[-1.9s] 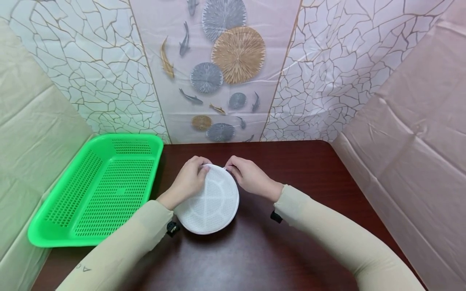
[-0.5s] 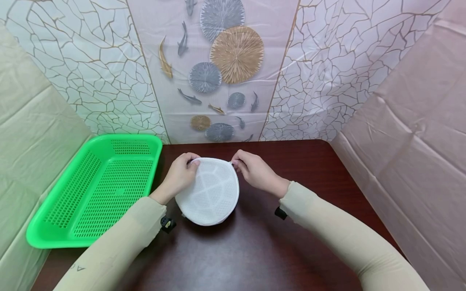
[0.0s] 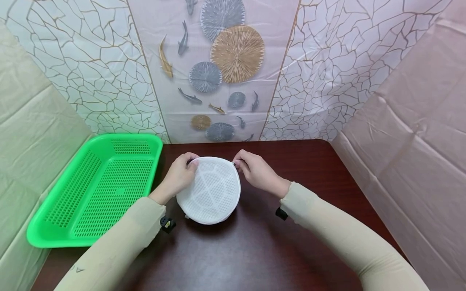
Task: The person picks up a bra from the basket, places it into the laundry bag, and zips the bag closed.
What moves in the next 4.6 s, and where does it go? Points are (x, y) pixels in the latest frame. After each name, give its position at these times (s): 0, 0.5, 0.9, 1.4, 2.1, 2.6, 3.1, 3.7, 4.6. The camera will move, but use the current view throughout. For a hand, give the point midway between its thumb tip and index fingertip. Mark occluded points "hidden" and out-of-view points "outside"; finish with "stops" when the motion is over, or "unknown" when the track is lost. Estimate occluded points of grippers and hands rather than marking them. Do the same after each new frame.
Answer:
round white mesh laundry bag: (208, 190) (208, 192) (207, 193) (206, 193) (211, 191) (209, 192) (210, 191) (210, 201) (208, 198)
left hand: (203, 160) (218, 158) (218, 162) (214, 162) (210, 160) (208, 161) (209, 160) (223, 169) (215, 165)

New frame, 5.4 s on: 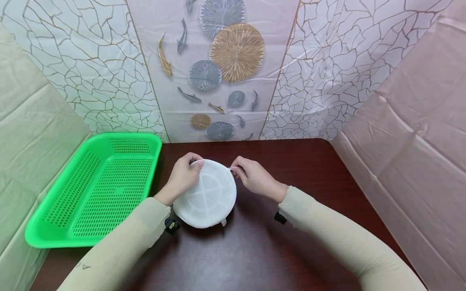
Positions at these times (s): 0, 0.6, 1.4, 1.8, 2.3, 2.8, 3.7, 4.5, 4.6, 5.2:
left hand: (207, 161) (220, 163) (222, 168) (220, 167) (215, 165) (208, 160) (225, 168) (223, 167) stops

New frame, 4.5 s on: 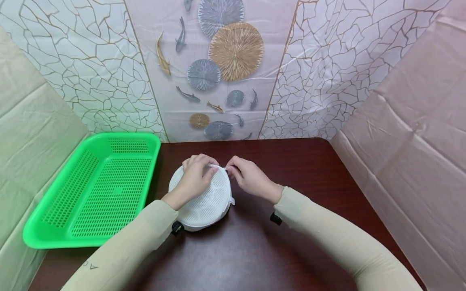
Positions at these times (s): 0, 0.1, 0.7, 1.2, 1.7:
left hand: (222, 167) (222, 167) (220, 164) (215, 162) (212, 160)

